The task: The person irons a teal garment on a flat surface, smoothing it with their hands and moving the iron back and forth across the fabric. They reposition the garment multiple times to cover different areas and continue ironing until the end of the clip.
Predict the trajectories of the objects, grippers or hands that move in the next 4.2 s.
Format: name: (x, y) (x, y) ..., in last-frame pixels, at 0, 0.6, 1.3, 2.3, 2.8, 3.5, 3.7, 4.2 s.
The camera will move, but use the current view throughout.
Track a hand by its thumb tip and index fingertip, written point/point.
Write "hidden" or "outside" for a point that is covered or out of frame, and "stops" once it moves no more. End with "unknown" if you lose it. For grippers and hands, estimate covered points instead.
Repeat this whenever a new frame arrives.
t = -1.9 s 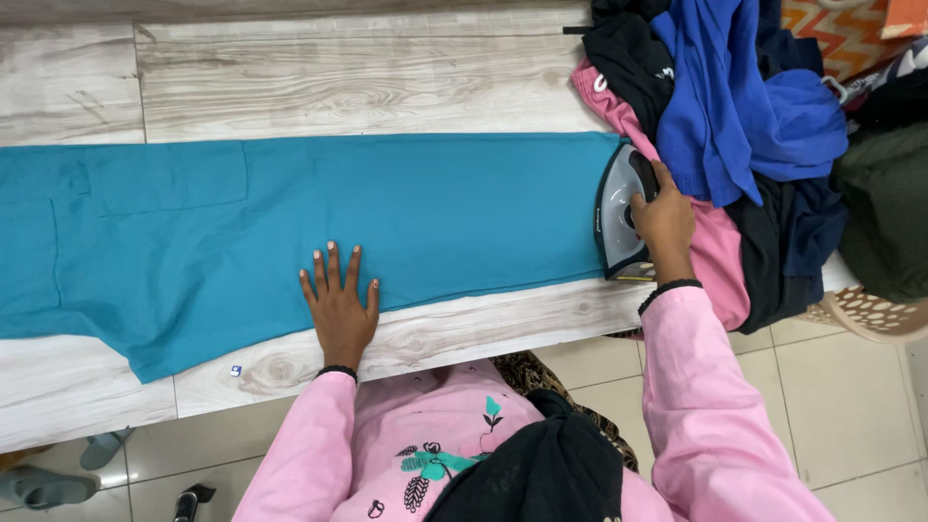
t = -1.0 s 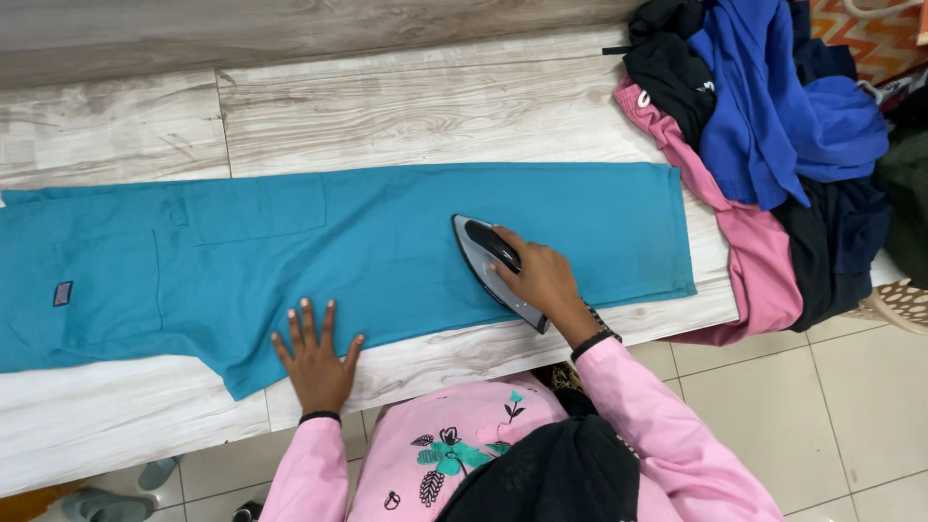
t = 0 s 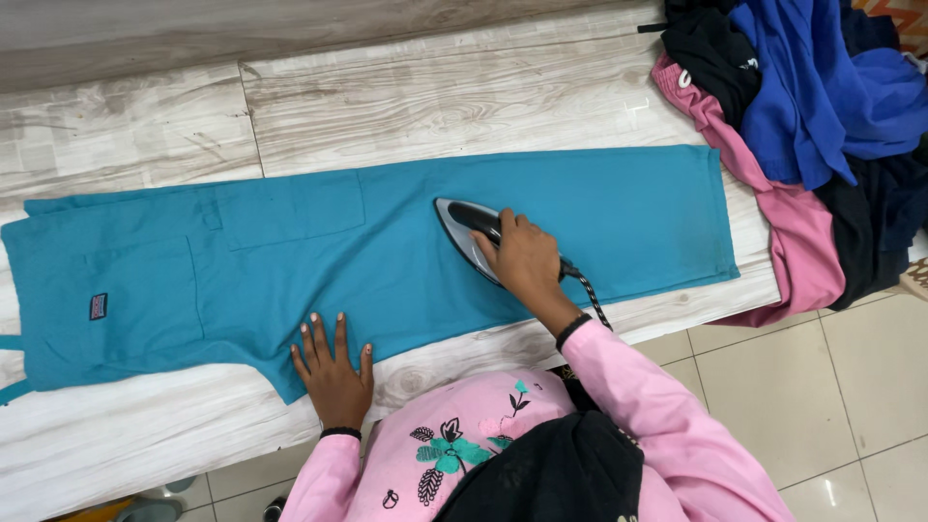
grey and black clothes iron: (486, 242) (441, 224) (454, 292) (434, 310) (540, 276) (568, 263) (525, 253) (648, 198)
left hand: (367, 344)/(338, 315) (366, 344)/(337, 315) (362, 351)/(337, 325) (340, 361)/(319, 336) (346, 358)/(335, 337) (454, 272)/(446, 245) (453, 264)/(435, 231) (453, 268)/(437, 232)
right hand: (473, 235)/(505, 227) (425, 219)/(459, 205) (437, 307)/(455, 281) (417, 338)/(423, 305) (535, 275)/(556, 255) (561, 250)/(589, 240) (512, 254)/(532, 230) (645, 171)/(676, 170)

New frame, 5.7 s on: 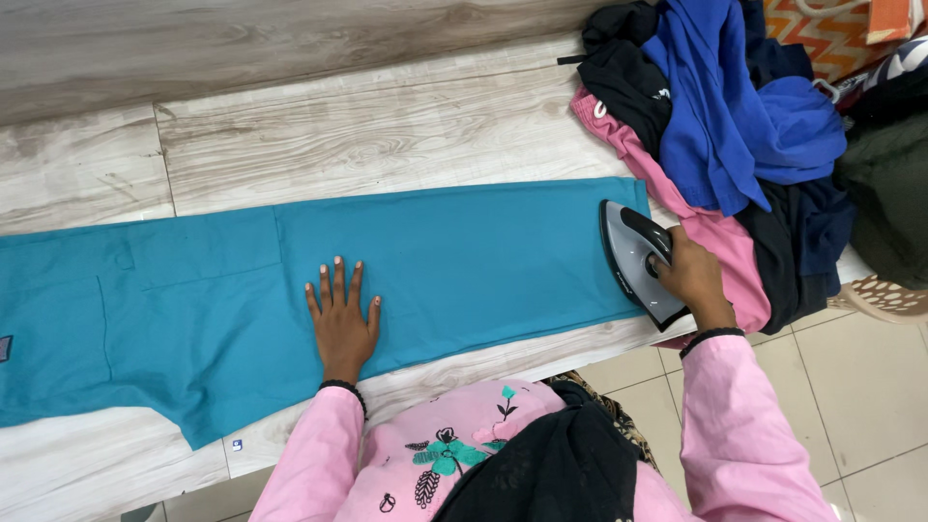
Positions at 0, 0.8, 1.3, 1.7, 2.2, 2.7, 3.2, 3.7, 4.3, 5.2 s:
grey and black clothes iron: (641, 262) (512, 292) (560, 293) (617, 250) (620, 243) (620, 241) (587, 245) (426, 276) (433, 316) (359, 300)
teal trousers: (287, 299) (287, 299) (287, 299) (305, 300) (311, 297) (307, 297) (317, 289) (317, 289) (319, 295) (292, 293)
left hand: (377, 297)/(359, 263) (375, 294)/(356, 262) (373, 296)/(356, 265) (475, 329)/(463, 294) (500, 342)/(489, 289) (515, 331)/(513, 288) (466, 338)/(461, 307) (328, 360)/(302, 340) (215, 386)/(157, 402) (150, 392)/(84, 413)
right hand: (650, 262)/(667, 239) (544, 306)/(526, 271) (587, 294)/(583, 269) (633, 257)/(645, 231) (638, 245)/(654, 216) (638, 243)/(653, 214) (605, 245)/(610, 213) (429, 277)/(429, 243) (429, 312)/(440, 277) (360, 307)/(360, 272)

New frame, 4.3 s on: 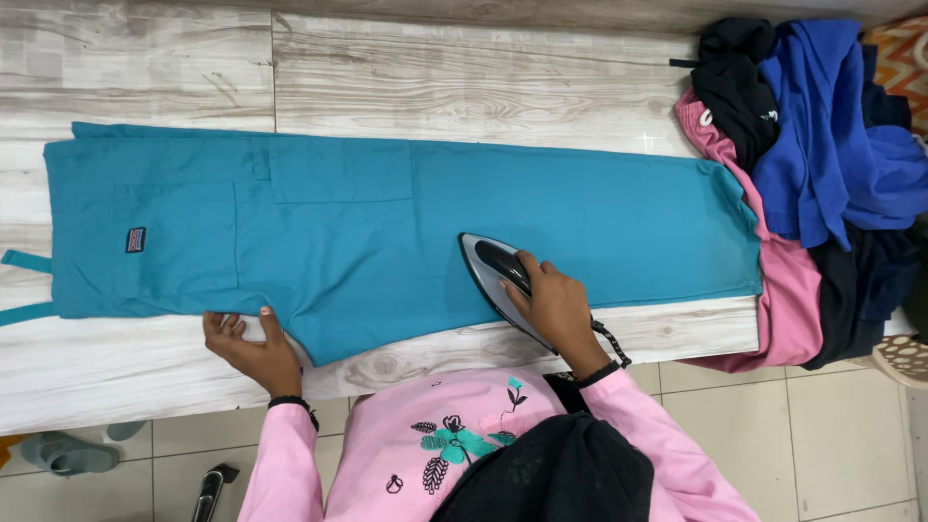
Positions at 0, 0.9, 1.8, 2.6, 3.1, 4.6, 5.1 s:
grey and black clothes iron: (508, 287) (437, 254) (377, 213) (368, 188) (321, 177) (259, 274) (304, 319)
teal trousers: (394, 239) (363, 231) (349, 233) (346, 230) (334, 226) (330, 220) (342, 223)
left hand: (267, 308)/(208, 310) (196, 298)/(130, 305) (188, 305)/(133, 309) (188, 290)/(129, 293) (179, 284)/(107, 294) (105, 265)/(76, 251) (100, 260)/(75, 246)
right hand: (505, 283)/(522, 250) (438, 261)/(444, 226) (375, 218)/(384, 185) (350, 185)/(370, 151) (308, 176)/(320, 143) (249, 296)/(256, 260) (294, 353)/(293, 317)

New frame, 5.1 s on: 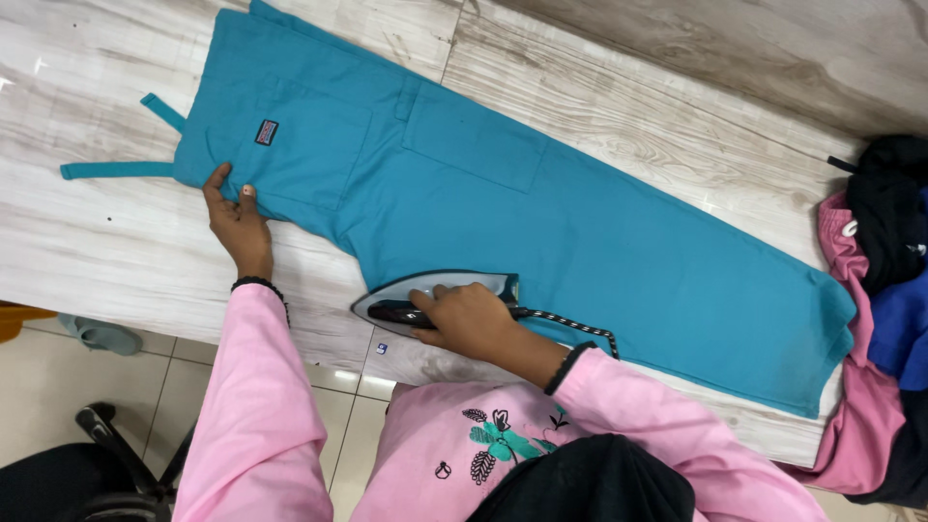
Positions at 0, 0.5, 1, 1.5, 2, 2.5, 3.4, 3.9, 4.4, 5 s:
grey and black clothes iron: (432, 306) (531, 317) (673, 311) (803, 327) (638, 291) (545, 208) (499, 163) (462, 156) (471, 243) (449, 252)
teal trousers: (476, 218) (472, 225) (498, 227) (527, 221) (597, 275) (606, 270) (602, 250) (602, 237) (598, 253) (600, 266)
left hand: (247, 186)/(229, 166) (245, 198)/(205, 178) (564, 363)/(582, 305) (636, 311)/(663, 274) (651, 449)/(658, 441) (361, 204)/(331, 199) (362, 191)/(362, 199) (358, 192)/(361, 203) (359, 192)/(361, 198) (353, 194)/(349, 190)
right hand: (416, 337)/(421, 301) (528, 332)/(535, 294) (671, 300)/(695, 285) (807, 332)/(835, 312) (637, 289)/(661, 257) (543, 196)/(565, 174) (489, 143)/(516, 125) (451, 143)/(474, 120) (466, 255)/(476, 221) (440, 260)/(446, 225)

